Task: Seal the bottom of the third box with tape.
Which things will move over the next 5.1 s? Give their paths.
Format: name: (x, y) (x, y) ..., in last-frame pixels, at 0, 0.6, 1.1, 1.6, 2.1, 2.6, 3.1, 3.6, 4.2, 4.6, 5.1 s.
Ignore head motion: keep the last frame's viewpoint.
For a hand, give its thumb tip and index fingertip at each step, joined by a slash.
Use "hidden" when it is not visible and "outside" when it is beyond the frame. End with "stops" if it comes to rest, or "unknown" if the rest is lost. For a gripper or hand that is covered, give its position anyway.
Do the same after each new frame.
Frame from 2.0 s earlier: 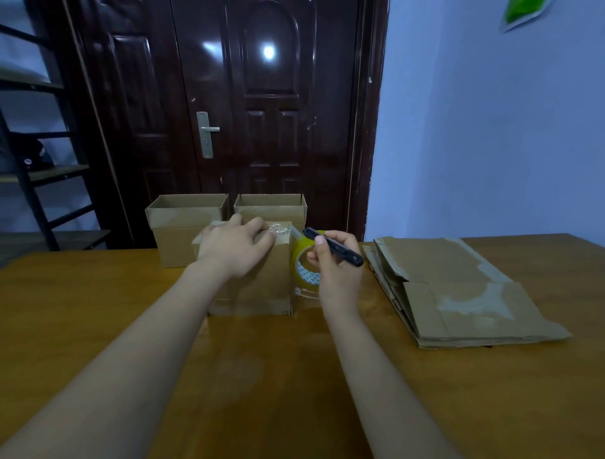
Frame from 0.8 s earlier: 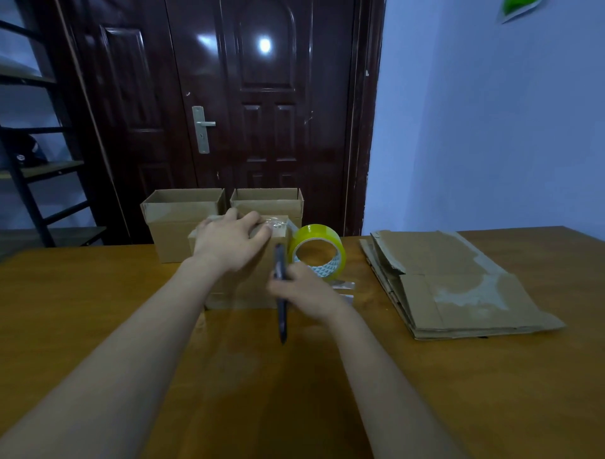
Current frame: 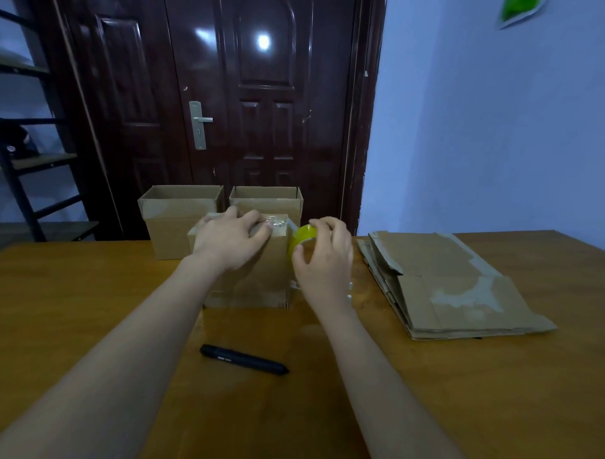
yellow roll of packing tape: (311, 250) (300, 239) (300, 245) (304, 246) (318, 266) (313, 269) (313, 268) (312, 270) (310, 271) (315, 259) (301, 218)
left hand: (269, 219)/(261, 216) (268, 219)/(261, 217) (267, 220)/(263, 217) (270, 220)/(265, 216) (267, 222)/(263, 218) (277, 222)/(292, 214) (274, 222)/(298, 218) (267, 224)/(297, 209) (269, 236)/(280, 224) (276, 225)/(280, 226) (301, 168)/(292, 202)
right hand: (300, 245)/(309, 225) (291, 234)/(297, 219) (297, 231)/(298, 230) (304, 230)/(303, 227) (326, 234)/(319, 240) (320, 238)/(312, 245) (319, 238)/(311, 244) (320, 240)/(312, 245) (316, 237)/(311, 247) (327, 221)/(317, 228) (307, 172)/(296, 182)

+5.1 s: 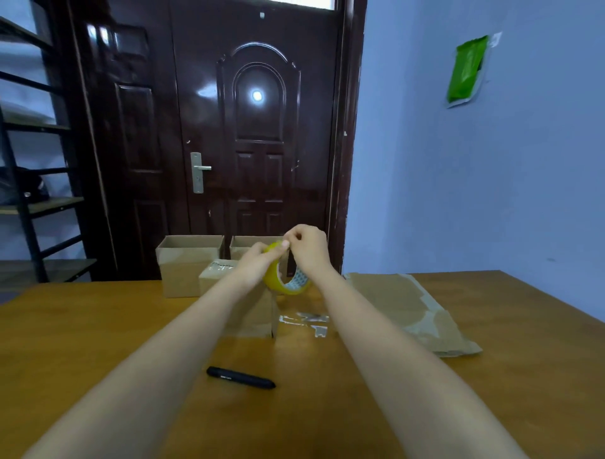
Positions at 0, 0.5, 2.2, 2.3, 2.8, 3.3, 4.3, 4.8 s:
yellow roll of packing tape: (286, 269) (274, 267) (254, 250) (237, 265) (184, 353) (186, 361) stops
small brown cardboard box: (242, 301) (242, 301) (242, 301) (242, 301) (242, 301) (242, 301) (235, 301) (243, 253)
left hand: (287, 235)/(280, 256) (267, 245)/(267, 255) (240, 258)/(238, 254) (217, 271)/(221, 269) (169, 362)/(182, 360) (178, 301)/(183, 300) (215, 271)/(206, 268) (208, 281)/(199, 259)
right hand: (291, 235)/(283, 242) (289, 240)/(285, 245) (291, 267)/(283, 255) (305, 263)/(296, 251) (274, 268)/(267, 274) (279, 261)/(275, 262) (256, 266)/(271, 274) (276, 235)/(281, 245)

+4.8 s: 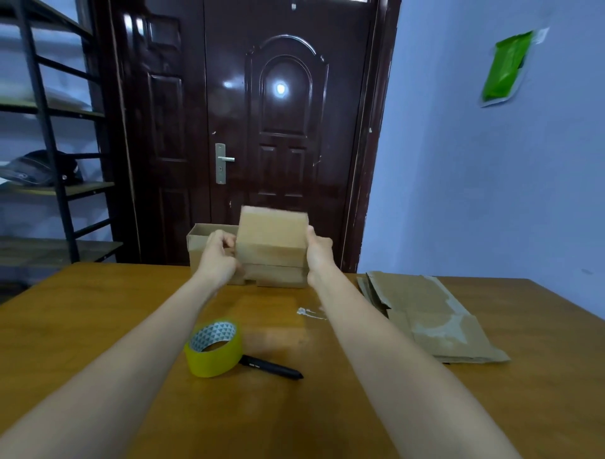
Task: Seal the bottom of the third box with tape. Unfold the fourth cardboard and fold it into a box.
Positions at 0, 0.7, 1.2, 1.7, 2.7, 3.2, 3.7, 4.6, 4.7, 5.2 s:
small brown cardboard box: (272, 244) (247, 251) (213, 278) (178, 273) (177, 266) stops
brown cardboard box with torn flap: (430, 315) (430, 315) (430, 315) (430, 315) (430, 315) (430, 315) (425, 313) (357, 266) (331, 260) (291, 267)
left hand: (239, 270)/(233, 247) (211, 262)/(210, 262) (174, 292)/(175, 292) (148, 291)/(140, 286) (232, 284)/(228, 288) (360, 296)/(350, 294) (396, 312)/(385, 311) (349, 240)/(350, 225) (325, 230)/(324, 214) (301, 201)/(297, 188)
right hand: (307, 229)/(310, 239) (276, 273)/(283, 246) (236, 297)/(246, 283) (206, 279)/(214, 274) (272, 282)/(277, 281) (406, 289)/(406, 283) (458, 317)/(478, 306) (372, 267)/(392, 247) (339, 278)/(362, 238) (294, 288)/(321, 232)

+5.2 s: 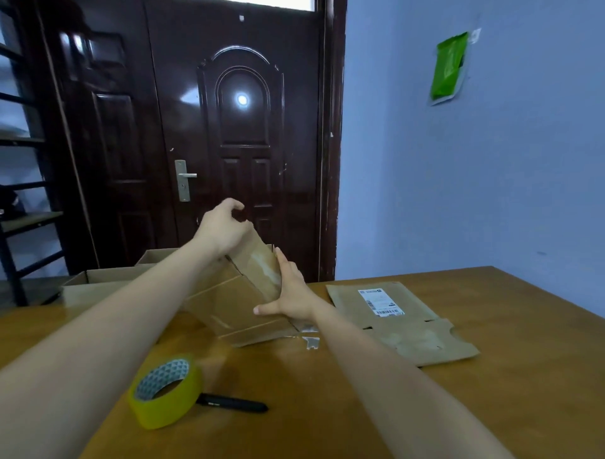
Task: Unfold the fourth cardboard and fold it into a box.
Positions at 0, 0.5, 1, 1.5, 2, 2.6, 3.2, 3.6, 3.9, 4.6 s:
brown cardboard box with torn flap: (241, 292) (242, 298) (245, 295) (240, 294) (240, 291) (240, 296) (240, 302) (240, 302) (240, 301) (241, 308)
left hand: (247, 218)/(243, 205) (197, 247)/(198, 242) (212, 261)/(214, 253) (208, 263)/(214, 265) (217, 266)/(215, 257) (222, 269)/(205, 237) (222, 270)/(227, 270) (221, 270)/(227, 272) (225, 272)/(226, 274) (217, 270)/(215, 258)
right hand: (250, 312)/(277, 248) (252, 333)/(273, 280) (259, 284)/(296, 258) (267, 265)/(264, 254) (271, 259)/(268, 252) (272, 264)/(272, 247) (272, 261)/(270, 268) (274, 261)/(268, 265) (268, 263)/(266, 267) (270, 262)/(278, 253)

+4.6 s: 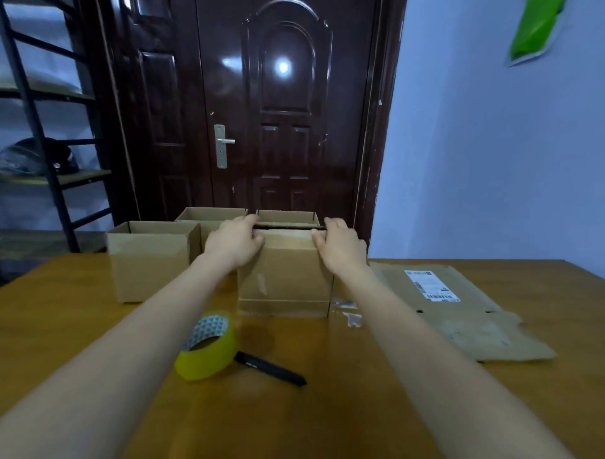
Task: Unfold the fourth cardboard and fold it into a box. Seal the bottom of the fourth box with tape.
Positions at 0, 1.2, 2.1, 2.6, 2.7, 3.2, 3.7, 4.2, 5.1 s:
yellow roll of packing tape: (206, 346) (202, 339) (202, 329) (186, 300) (183, 298) (176, 315) (263, 267) (289, 212) (370, 170)
left hand: (260, 230)/(257, 218) (207, 315)/(208, 327) (193, 264)/(198, 272) (165, 214)/(172, 220) (169, 209)/(175, 217) (171, 210)/(180, 220) (201, 201)/(198, 226) (258, 156)/(245, 148) (245, 163)/(238, 156)
right hand: (317, 227)/(324, 219) (229, 331)/(233, 301) (219, 300)/(222, 268) (206, 276)/(188, 263) (209, 264)/(190, 249) (202, 303)/(185, 285) (251, 266)/(257, 242) (306, 218)/(295, 217) (384, 170)/(378, 152)

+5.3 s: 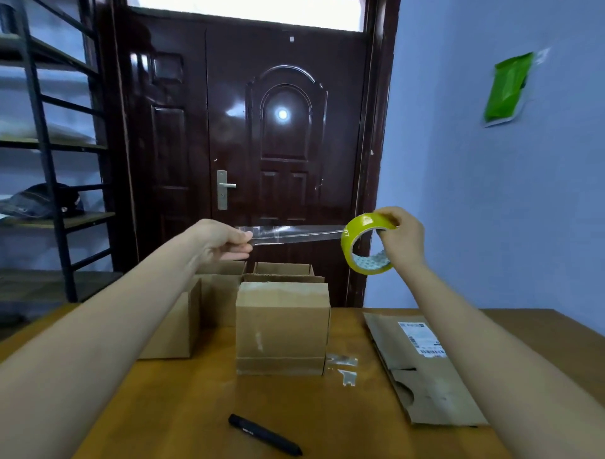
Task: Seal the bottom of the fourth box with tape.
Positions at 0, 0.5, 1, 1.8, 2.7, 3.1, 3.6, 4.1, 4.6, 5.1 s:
yellow roll of packing tape: (370, 243) (368, 265) (382, 262) (372, 265) (351, 282) (349, 291) (356, 280) (354, 284) (349, 294) (350, 296)
left hand: (251, 241)/(249, 240) (240, 258)/(242, 256) (254, 266)/(255, 269) (250, 272)/(251, 273) (236, 276)/(237, 273) (238, 277)/(233, 274) (239, 275)/(236, 274) (236, 277)/(238, 272) (235, 278)/(243, 273) (233, 274)/(233, 275)
right hand: (382, 229)/(371, 213) (388, 250)/(377, 242) (382, 248)/(386, 247) (367, 253)/(370, 249) (347, 270)/(343, 263) (349, 282)/(341, 274) (352, 265)/(347, 261) (350, 270)/(345, 266) (349, 282)/(342, 278) (350, 284)/(342, 278)

